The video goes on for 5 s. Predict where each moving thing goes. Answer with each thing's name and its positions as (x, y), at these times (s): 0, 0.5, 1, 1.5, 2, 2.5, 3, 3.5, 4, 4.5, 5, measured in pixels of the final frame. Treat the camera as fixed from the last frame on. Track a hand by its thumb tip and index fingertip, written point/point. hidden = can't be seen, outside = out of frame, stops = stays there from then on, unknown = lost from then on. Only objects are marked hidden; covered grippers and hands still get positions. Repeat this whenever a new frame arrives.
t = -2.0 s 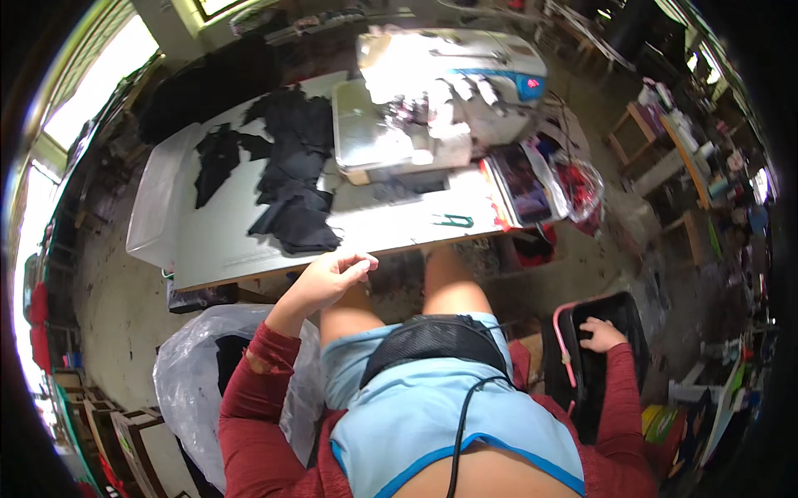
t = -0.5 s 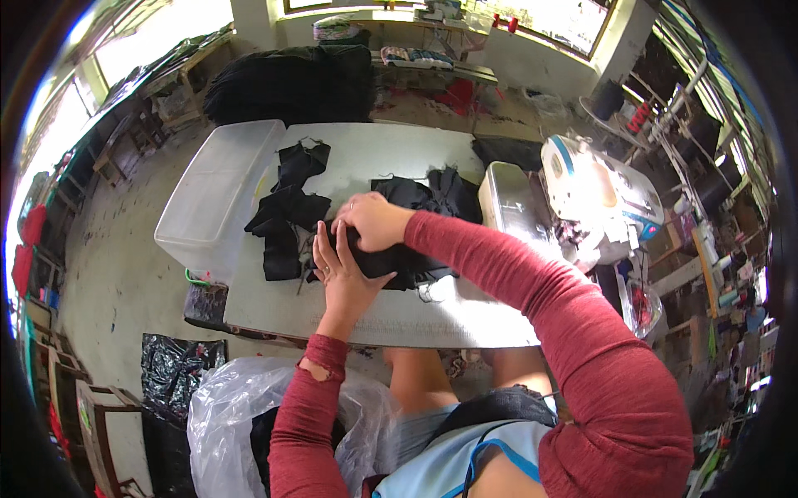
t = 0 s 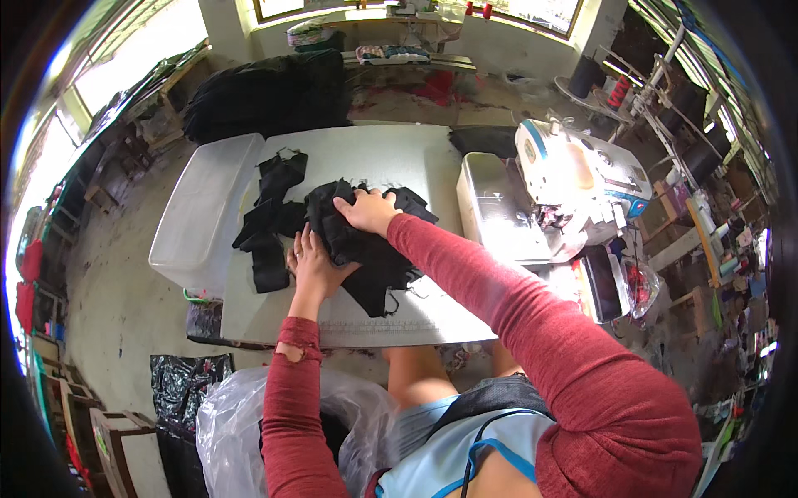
pile of black fabric pieces: (362, 243) (358, 237) (348, 240) (349, 239) (362, 235) (370, 240) (362, 230) (357, 208) (371, 134) (679, 402) (624, 436)
left hand: (358, 267)/(310, 227) (320, 250)/(306, 210) (287, 200)/(278, 187) (292, 252)/(284, 235) (334, 195)/(319, 182) (349, 240)/(319, 199) (352, 220)/(315, 190) (351, 205)/(332, 181) (353, 79)/(318, 25) (717, 384)/(725, 342) (628, 460)/(629, 432)
right hand: (333, 203)/(361, 193) (359, 274)/(341, 213) (356, 275)/(339, 217) (356, 269)/(341, 213) (354, 268)/(344, 215) (383, 233)/(395, 232) (368, 215)/(400, 193) (349, 219)/(363, 195) (392, 109)/(364, 54) (715, 384)/(717, 367) (629, 457)/(625, 450)

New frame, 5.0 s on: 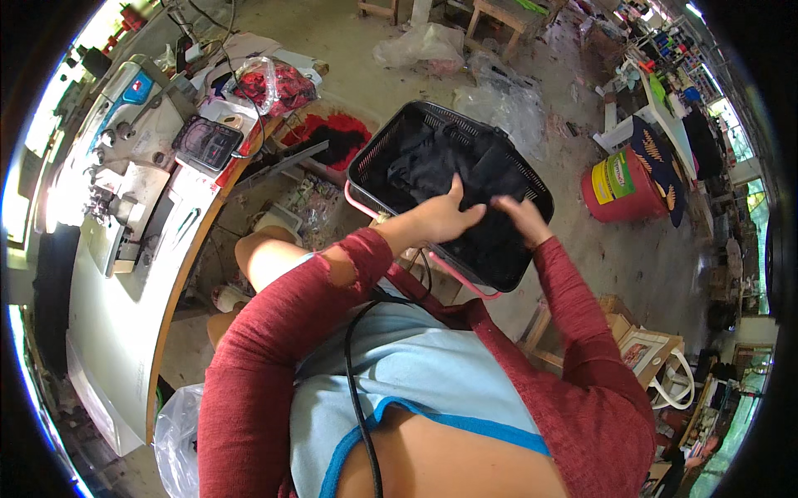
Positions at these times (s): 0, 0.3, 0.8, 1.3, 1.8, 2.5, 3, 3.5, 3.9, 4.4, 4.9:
black basket with pink handle: (451, 197) (450, 194) (445, 195) (453, 191) (352, 222) hidden hidden hidden hidden hidden hidden
large clear plastic bag: (181, 442) (181, 442) (181, 442) (181, 442) (181, 442) (246, 474) (245, 475) (251, 464) stops
stack of long black fabric strips: hidden hidden hidden hidden hidden (237, 482) (237, 482) (237, 482) (237, 482) (243, 482) (244, 464)
left hand: (483, 211)/(454, 178) (360, 159)/(374, 164) (198, 276)/(212, 270) (201, 304)/(212, 293) (168, 325)/(176, 323) outside (271, 486)/(274, 490) (280, 492)/(277, 487) (229, 460)/(226, 461) (242, 441)/(226, 451) (242, 450)/(230, 458)
right hand: (495, 200)/(489, 193) (517, 207)/(532, 194) (497, 185)/(490, 167) (492, 171)/(491, 156) (244, 157)/(232, 148) (237, 422)/(239, 421) (235, 430)/(243, 441) (191, 420)/(183, 410) (225, 420)/(218, 426) (227, 433)/(220, 445) (256, 409)/(247, 411)

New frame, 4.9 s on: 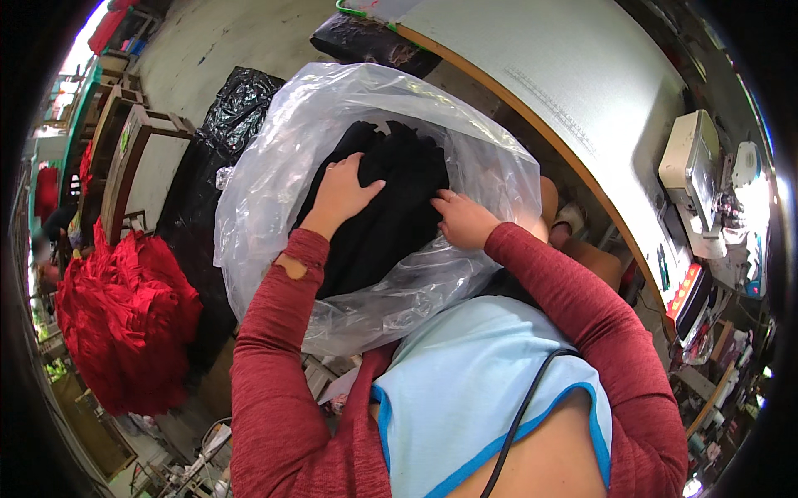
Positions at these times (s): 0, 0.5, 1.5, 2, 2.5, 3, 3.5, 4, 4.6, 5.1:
stack of long black fabric strips: (378, 205) (366, 201) (358, 201) (370, 201) (371, 200) (378, 205) (384, 211) (385, 210) (363, 202) (363, 202)
left hand: (380, 184)/(359, 151) (360, 175)/(346, 148) (336, 183)/(344, 152) (388, 158)/(364, 142) (366, 137)/(351, 125) (388, 160)/(392, 149) (389, 175)/(392, 152) (402, 160)/(406, 142) (438, 184)/(409, 143) (442, 205)/(412, 148)
right hand: (443, 225)/(434, 203) (415, 206)/(391, 182) (427, 220)/(389, 191) (431, 221)/(390, 190) (430, 224)/(393, 192) (445, 201)/(413, 174) (469, 226)/(473, 221) (465, 214)/(455, 205) (473, 173)/(466, 153) (471, 184)/(459, 161)

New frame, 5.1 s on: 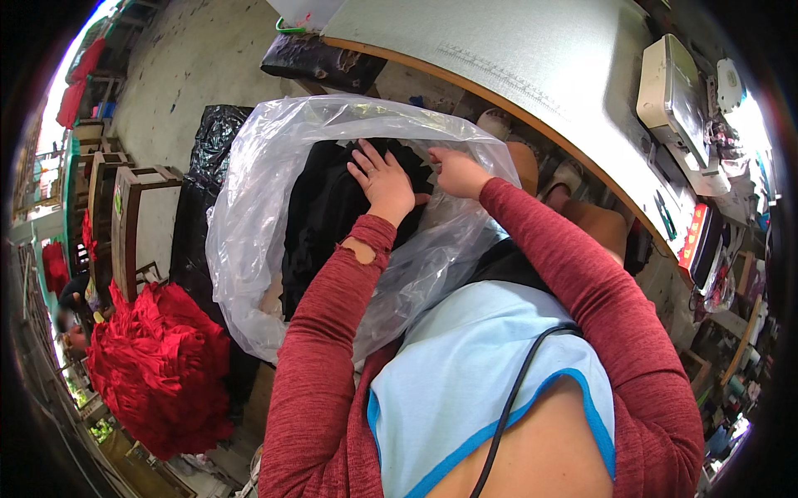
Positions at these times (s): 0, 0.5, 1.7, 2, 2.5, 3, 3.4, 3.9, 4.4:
stack of long black fabric strips: (344, 214) (344, 214) (364, 216) (365, 216) (364, 217) (364, 217) (356, 221) (351, 220) (358, 216)
left hand: (423, 198)/(380, 149) (423, 189)/(379, 143) (398, 180)/(381, 140) (403, 191)/(379, 144) (399, 182)/(377, 142) (399, 176)/(380, 138) (338, 205)/(323, 165) (342, 260)/(320, 205) (346, 243)/(327, 196)
right hand: (446, 171)/(429, 150) (445, 173)/(429, 156) (445, 219)/(437, 211) (443, 208)/(415, 170) (443, 208)/(420, 181) (439, 205)/(420, 183) (441, 205)/(439, 202) (396, 234)/(363, 228) (398, 240)/(366, 231)

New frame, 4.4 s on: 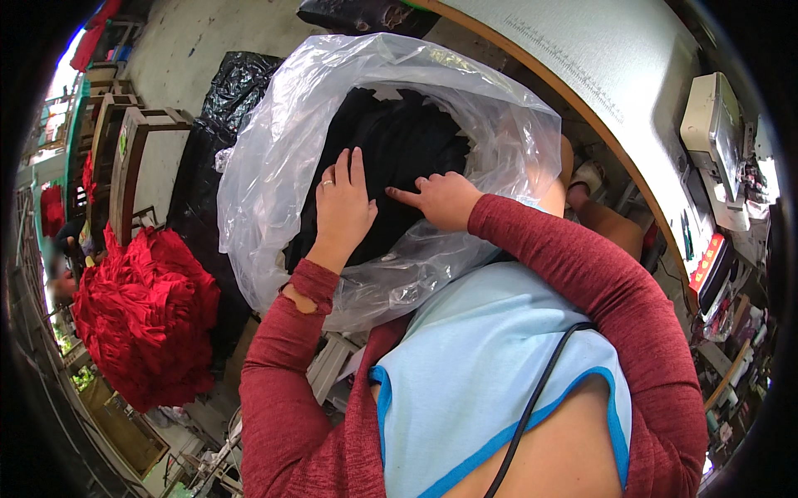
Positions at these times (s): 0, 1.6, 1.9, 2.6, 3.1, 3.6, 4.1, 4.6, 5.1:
stack of long black fabric strips: (384, 174) (381, 179) (387, 171) (390, 178) (406, 193) (363, 240) (377, 273) hidden hidden
left hand: (365, 201)/(355, 149) (400, 145)/(383, 110) (396, 124)/(379, 99) (388, 150)/(366, 102) (426, 211)/(434, 179) (343, 132)/(366, 123) (382, 193)/(411, 151) (563, 256)/(621, 155) (634, 220)/(657, 197)
right hand: (422, 206)/(389, 192) (412, 153)/(416, 122) (443, 141)/(435, 114) (441, 133)/(415, 138) (424, 170)/(449, 135) (377, 270)/(367, 184) (538, 469)/(576, 129) unknown

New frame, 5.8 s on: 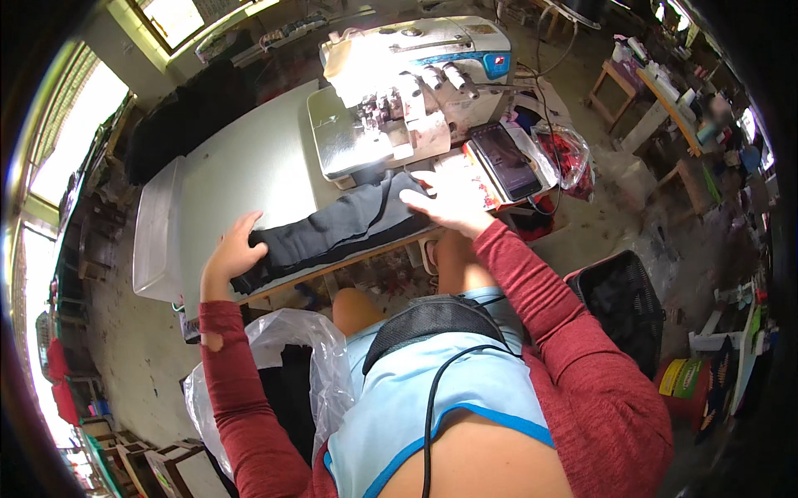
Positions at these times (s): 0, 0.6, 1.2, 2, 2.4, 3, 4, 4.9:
single black fabric strip: hidden hidden hidden (351, 218) (348, 217) (359, 224) (360, 233) (366, 289)
green thread snips: (442, 202) (441, 200) (490, 156) (443, 186) (425, 170) (484, 161) (451, 161) (481, 198)
left hand: (262, 246)/(260, 220) (308, 224)/(302, 216) (315, 220)/(307, 217) (272, 232)/(268, 232) (267, 218)/(266, 223) (258, 259)/(248, 248) (252, 305)/(250, 296) (271, 331)/(269, 318)
right hand: (405, 199)/(417, 175) (447, 197)/(444, 193) (483, 165)/(484, 149) (446, 186)/(440, 178) (425, 170)/(429, 163) (479, 166)/(479, 164) (461, 175)/(437, 154) (479, 205)/(461, 194)

